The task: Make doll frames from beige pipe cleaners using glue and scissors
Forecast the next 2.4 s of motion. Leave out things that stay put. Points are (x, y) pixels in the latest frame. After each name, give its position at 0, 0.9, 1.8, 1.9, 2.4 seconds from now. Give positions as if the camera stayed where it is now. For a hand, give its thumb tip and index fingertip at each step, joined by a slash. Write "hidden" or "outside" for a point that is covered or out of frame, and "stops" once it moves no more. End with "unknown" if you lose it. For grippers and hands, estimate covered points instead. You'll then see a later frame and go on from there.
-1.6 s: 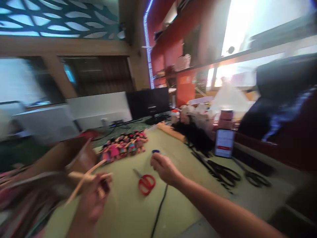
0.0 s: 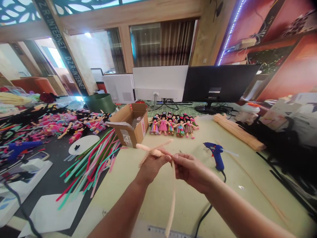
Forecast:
beige pipe cleaner doll frame: (156, 153) (158, 154) (165, 150) (169, 143) (160, 152)
left hand: (171, 156)/(171, 157) (172, 155)/(171, 161) (171, 157)/(170, 154) (162, 148)/(162, 151) (172, 157)/(172, 161)
right hand: (173, 155)/(174, 164) (174, 158)/(177, 164) (185, 154)/(187, 162) (190, 151)/(191, 156) (180, 162)/(176, 165)

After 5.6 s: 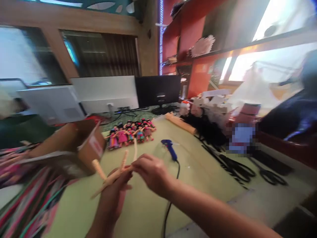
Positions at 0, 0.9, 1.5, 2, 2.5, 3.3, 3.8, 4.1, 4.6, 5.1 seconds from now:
beige pipe cleaner doll frame: (113, 177) (114, 175) (118, 177) (116, 176) (115, 180) (119, 165) (115, 174) (115, 175) (113, 178) (121, 168)
right hand: (133, 170)/(131, 170) (135, 167)/(136, 167) (136, 177)/(136, 179) (137, 174)/(135, 175) (137, 171)/(136, 174) (140, 168)/(140, 171) (137, 172)/(135, 175) (136, 172)/(136, 175) (132, 177)/(137, 181) (139, 163)/(144, 165)

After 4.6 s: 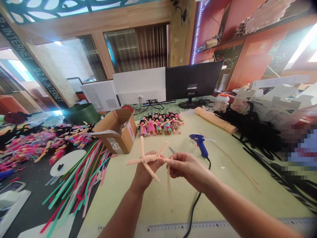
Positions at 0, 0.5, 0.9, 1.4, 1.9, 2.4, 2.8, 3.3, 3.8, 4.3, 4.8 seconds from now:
beige pipe cleaner doll frame: (150, 158) (155, 151) (158, 152) (152, 155) (152, 155) (152, 153) (154, 155) stops
left hand: (165, 160)/(165, 161) (162, 158)/(162, 156) (165, 157)/(171, 159) (165, 158)/(165, 162) (167, 159)/(167, 159) (163, 157)/(163, 158) (168, 159)/(167, 162) (165, 158)/(166, 160) (168, 160)/(168, 160) (166, 157)/(167, 160) (168, 161)/(165, 162)
right hand: (167, 161)/(170, 165) (174, 150)/(177, 153) (177, 154)/(174, 157) (171, 160)/(168, 163) (168, 159)/(170, 160) (167, 157)/(170, 159) (169, 159)/(172, 162) (170, 158)/(173, 160) (169, 160)/(172, 161) stops

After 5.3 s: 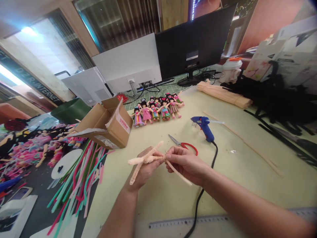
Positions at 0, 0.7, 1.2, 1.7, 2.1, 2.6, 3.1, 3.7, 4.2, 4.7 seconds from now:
beige pipe cleaner doll frame: (148, 159) (146, 154) (146, 154) (153, 142) (155, 145) (150, 153) (147, 153) (147, 153) (147, 155) (149, 150)
right hand: (166, 156)/(171, 158) (165, 155)/(169, 156) (167, 152)/(170, 156) (173, 145)/(177, 146) (176, 144)/(176, 146) (172, 156)/(167, 160) (169, 154)/(171, 154) (166, 155)/(169, 154) (167, 158)/(171, 158) (166, 158)/(170, 157)

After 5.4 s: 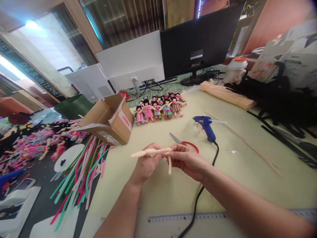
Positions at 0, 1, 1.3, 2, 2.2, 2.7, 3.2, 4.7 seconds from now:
beige pipe cleaner doll frame: (151, 153) (149, 149) (149, 149) (142, 147) (138, 146) (135, 146) (133, 145) (136, 143)
blue hot glue gun: (206, 124) (206, 124) (206, 124) (206, 124) (206, 124) (206, 124) hidden (212, 128)
red-handled scissors: (183, 143) (183, 143) (183, 143) (183, 143) (183, 143) (183, 143) (183, 143) (179, 151)
short beige pipe cleaner: hidden hidden hidden hidden (242, 104) (252, 135) (265, 173) (265, 173)
left hand: (166, 153)/(165, 152) (165, 151)/(166, 149) (167, 153)/(168, 151) (162, 147)/(163, 149) (157, 145)/(159, 147) (153, 143)/(156, 145) (148, 143)/(155, 145) (150, 143)/(151, 142)
right hand: (169, 153)/(171, 154) (168, 151)/(171, 154) (169, 153)/(172, 152) (183, 136)/(182, 137) (226, 114)/(228, 109) (233, 121)/(234, 129) unknown

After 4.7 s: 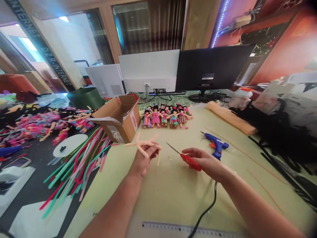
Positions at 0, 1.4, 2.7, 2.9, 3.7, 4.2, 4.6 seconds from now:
beige pipe cleaner doll frame: (144, 143) (143, 146) (161, 176) (163, 169) (162, 163) (167, 166) (169, 168)
large black-handled scissors: hidden outside (169, 144) (179, 134) (177, 155) (175, 156) (175, 158)
left hand: (157, 146)/(157, 145) (159, 148)/(159, 147) (172, 161)/(173, 162) (164, 153)/(165, 154) (155, 143)/(156, 146) (160, 146)/(161, 148) (163, 148)/(163, 150)
right hand: (186, 158)/(182, 153) (312, 182)/(281, 180) (175, 155)/(178, 151) (179, 148)/(182, 143) (181, 169)/(184, 160) (177, 170)/(182, 164) (176, 172)/(184, 168)

